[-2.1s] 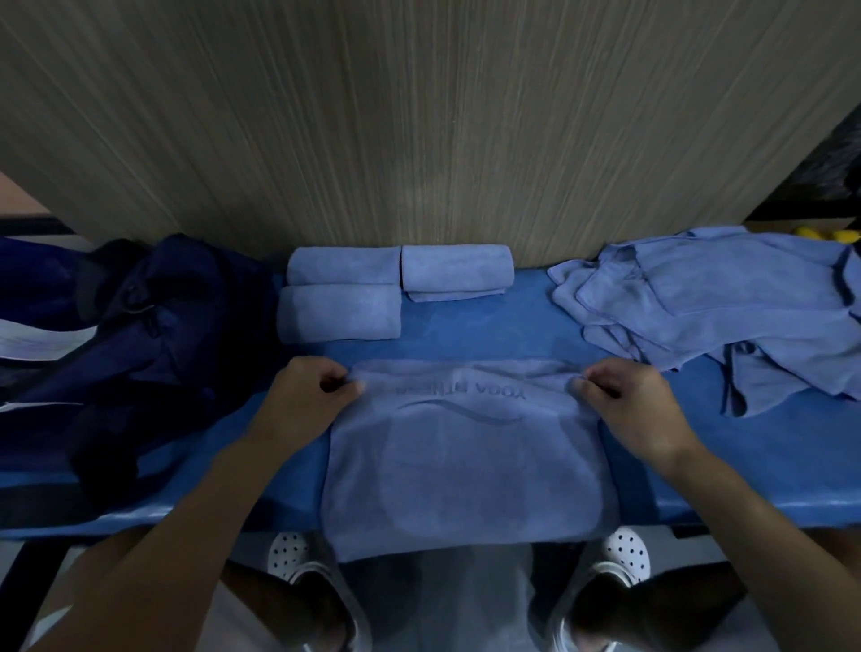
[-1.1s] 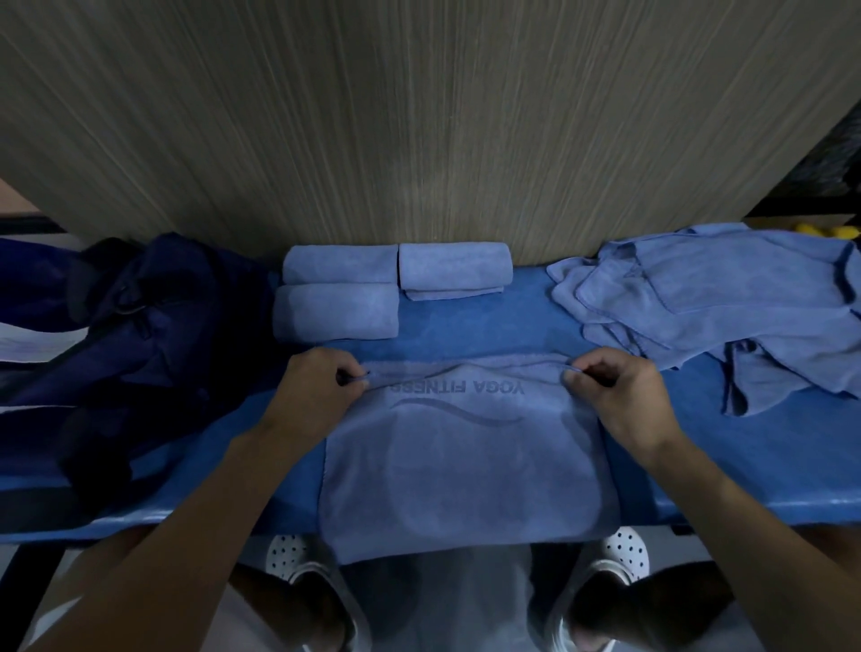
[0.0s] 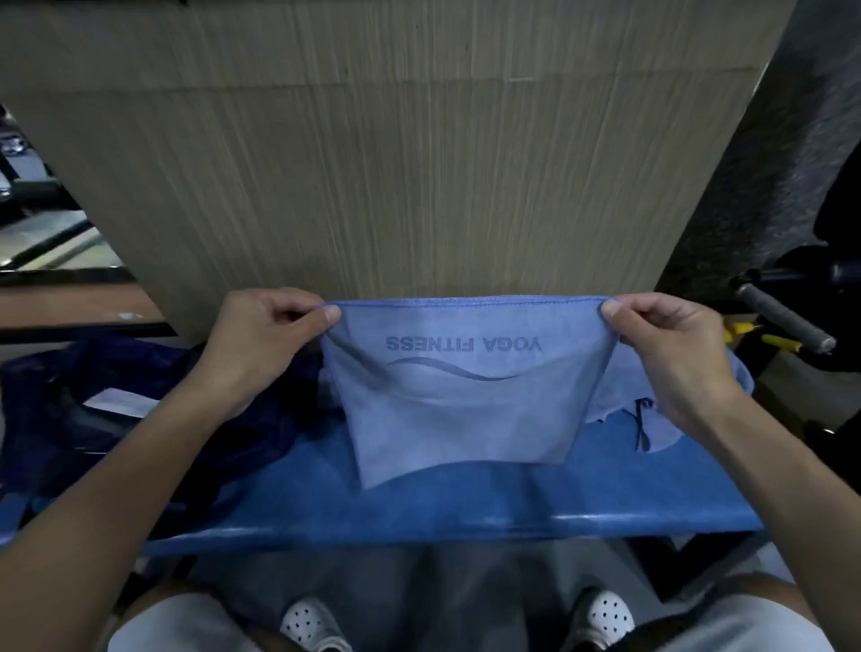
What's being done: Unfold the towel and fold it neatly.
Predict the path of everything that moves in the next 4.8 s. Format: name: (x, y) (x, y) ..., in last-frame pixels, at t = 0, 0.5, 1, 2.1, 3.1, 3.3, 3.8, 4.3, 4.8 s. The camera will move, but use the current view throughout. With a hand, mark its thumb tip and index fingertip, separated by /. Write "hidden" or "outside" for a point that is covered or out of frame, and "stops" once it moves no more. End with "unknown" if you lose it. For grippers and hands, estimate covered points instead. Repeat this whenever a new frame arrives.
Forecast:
blue Yoga Fitness towel: (465, 384) (479, 395) (489, 374) (488, 376) (464, 327) (452, 436) (452, 483) (452, 467) (450, 459)
left hand: (335, 310)/(338, 309) (331, 287)/(326, 278) (332, 286)/(329, 276) (327, 292)/(331, 281) (320, 306)/(323, 301) (332, 474)/(332, 468) (335, 530)/(333, 528) (355, 440)/(357, 436) (359, 420)/(358, 416)
right hand: (604, 303)/(604, 307) (636, 279)/(647, 286) (655, 275)/(668, 280) (662, 270)/(672, 271) (611, 297)/(614, 298) (590, 460)/(590, 459) (588, 516)/(592, 518) (538, 421)/(536, 423) (530, 413)/(527, 416)

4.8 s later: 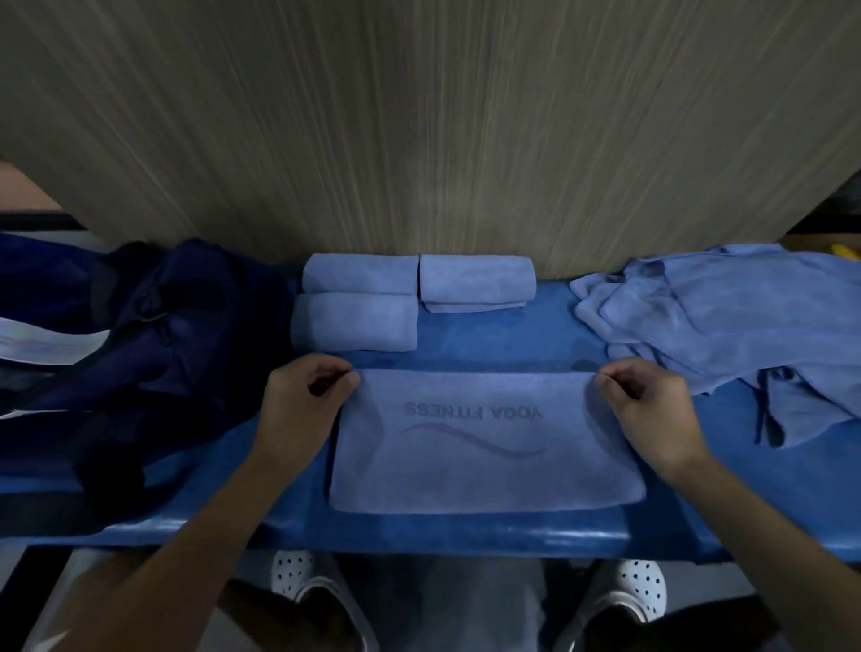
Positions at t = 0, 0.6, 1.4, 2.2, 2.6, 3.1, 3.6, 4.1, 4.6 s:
blue Yoga Fitness towel: (482, 441) (481, 434) (487, 431) (482, 430) (478, 434) (488, 434) (459, 436) (471, 435) (468, 448)
left hand: (352, 377)/(350, 372) (356, 372)/(358, 368) (410, 394)/(420, 379) (475, 419)/(471, 362) (433, 426)/(426, 369) (491, 413)/(485, 360) (401, 428)/(386, 370) (402, 431)/(385, 372) (409, 457)/(395, 407)
right hand: (601, 377)/(596, 381) (593, 367)/(588, 366) (591, 364)/(595, 344) (487, 410)/(494, 366) (518, 415)/(524, 372) (492, 416)/(495, 382) (475, 415)/(483, 369) (544, 406)/(550, 360) (523, 437)/(525, 397)

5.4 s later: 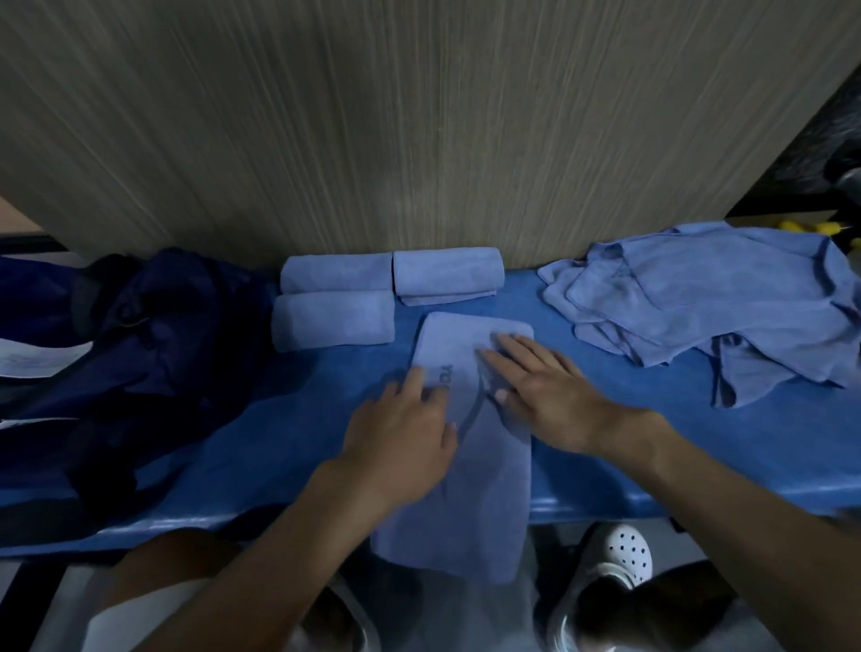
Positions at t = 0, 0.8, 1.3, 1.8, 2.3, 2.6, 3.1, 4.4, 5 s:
blue Yoga Fitness towel: (471, 444) (496, 438) (499, 438) (499, 431) (504, 424) (505, 439) (505, 448) (507, 420) (511, 437)
left hand: (450, 416)/(439, 391) (456, 368)/(433, 373) (458, 350)/(429, 347) (460, 347)/(453, 340) (468, 344)/(467, 317) (439, 351)/(455, 346) (429, 383)/(452, 372) (454, 362)/(452, 329) (473, 403)/(459, 402)
right hand: (494, 387)/(483, 348) (512, 386)/(532, 308) (513, 363)/(537, 349) (530, 358)/(537, 348) (539, 348)/(534, 337) (552, 355)/(553, 356) (560, 374)/(553, 381) (537, 366)/(544, 316) (552, 394)/(557, 411)

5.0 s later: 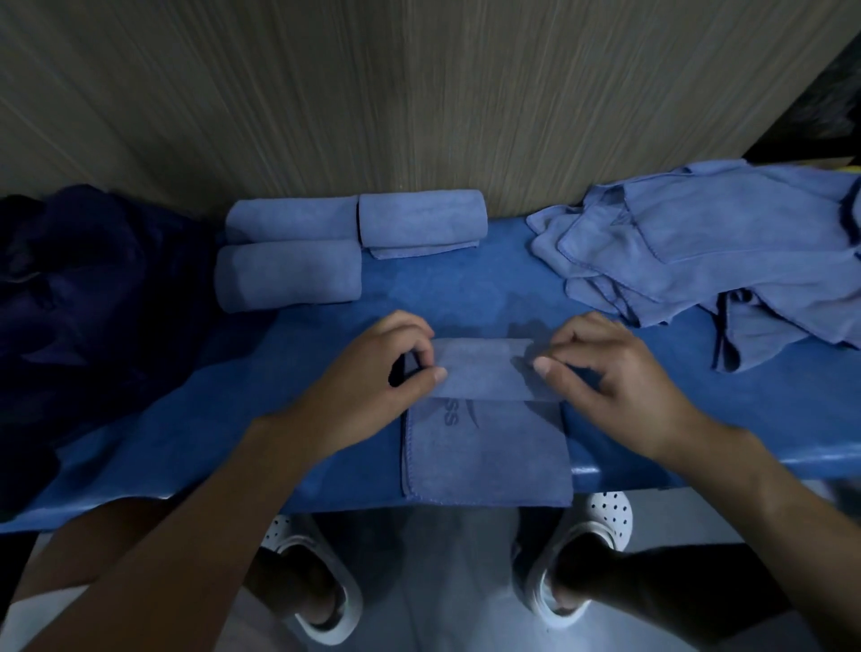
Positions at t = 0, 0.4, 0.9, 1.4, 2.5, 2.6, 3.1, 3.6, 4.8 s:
blue Yoga Fitness towel: (486, 410) (486, 408) (487, 373) (495, 394) (431, 273) (427, 271) stops
blue Yoga Fitness towel: (706, 226) (706, 226) (706, 226) (706, 226) (706, 226) (706, 226) (706, 226) (706, 226) (621, 321)
left hand: (446, 370)/(430, 369) (453, 392)/(451, 329) (452, 395)/(452, 346) (453, 416)/(473, 376) (378, 313)/(381, 265) (377, 313)/(378, 264) (367, 308)/(363, 263) (624, 242)/(612, 218) (540, 332)/(509, 343)
right hand: (535, 359)/(541, 378) (527, 386)/(527, 334) (530, 391)/(536, 346) (533, 416)/(533, 354) (466, 276)/(495, 251) (459, 274)/(489, 250) (450, 275)/(482, 249) (740, 262)/(751, 249) (580, 467)/(581, 455)

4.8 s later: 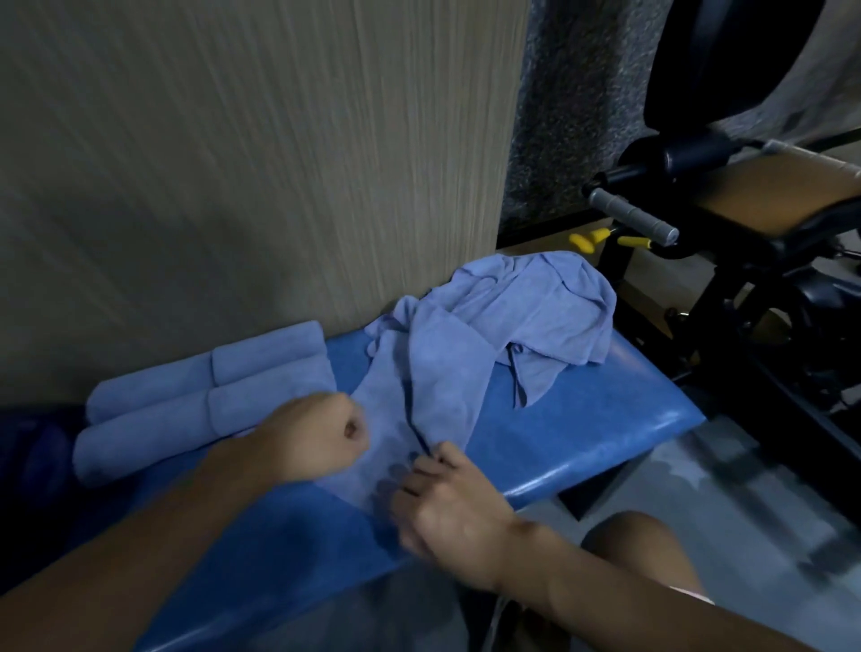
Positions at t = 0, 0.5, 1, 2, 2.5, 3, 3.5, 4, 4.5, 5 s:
blue Yoga Fitness towel: (420, 397) (420, 419) (403, 422) (364, 463) (342, 474) (220, 431) (199, 449) (135, 392) (125, 356) (155, 348)
left hand: (358, 424)/(335, 440) (421, 370)/(409, 385) (403, 347)/(407, 347) (270, 516)/(260, 522) (212, 492)/(199, 531) outside outside outside outside outside
right hand: (408, 526)/(409, 515) (476, 348)/(484, 318) (425, 328)/(433, 337) (455, 464)/(436, 457) (439, 443)/(423, 438) (383, 281)/(359, 268) (317, 257)/(287, 243) (293, 179)/(262, 164) (278, 106)/(263, 68) (312, 116)/(302, 105)

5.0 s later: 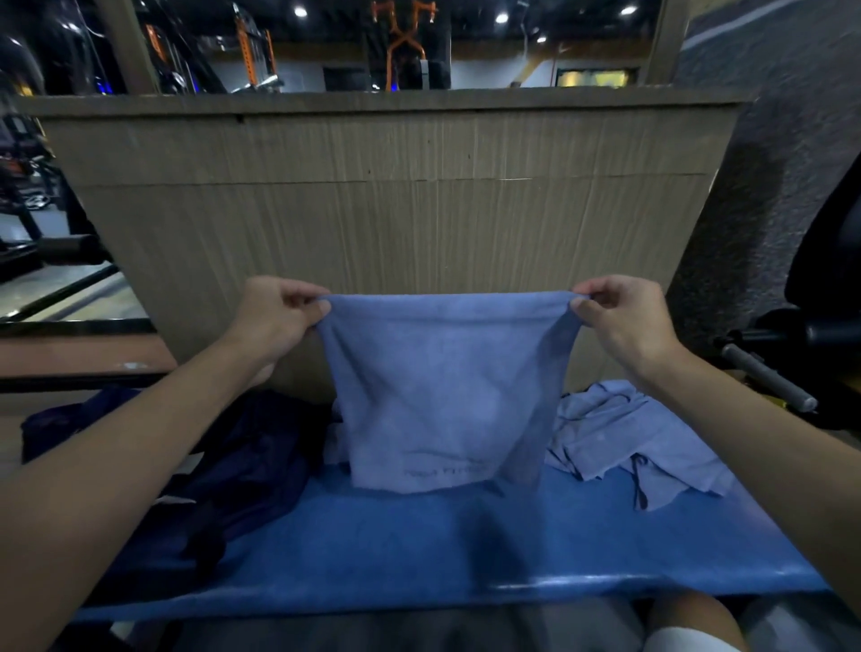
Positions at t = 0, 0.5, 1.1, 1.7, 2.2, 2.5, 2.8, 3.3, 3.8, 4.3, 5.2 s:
blue Yoga Fitness towel: (447, 387) (448, 379) (445, 427) (451, 378) (449, 525) (450, 537) (448, 555) (448, 555) (448, 554) (450, 543) (444, 543)
left hand: (324, 304)/(327, 287) (318, 281)/(320, 279) (330, 344)/(324, 358) (330, 309)/(333, 315) (349, 514)/(341, 519) (349, 555)/(340, 562) (366, 535)/(368, 546) (371, 520)/(375, 521) (375, 517)/(370, 507) (357, 490)/(352, 494) (360, 490)/(363, 493)
right hand: (572, 297)/(570, 292) (584, 286)/(577, 285) (582, 344)/(585, 363) (588, 304)/(583, 313) (581, 522)/(580, 536) (577, 553)/(578, 562) (546, 559)/(533, 557) (516, 527)/(505, 531) (519, 510)/(522, 505) (524, 483)/(528, 492) (509, 482)/(509, 485)

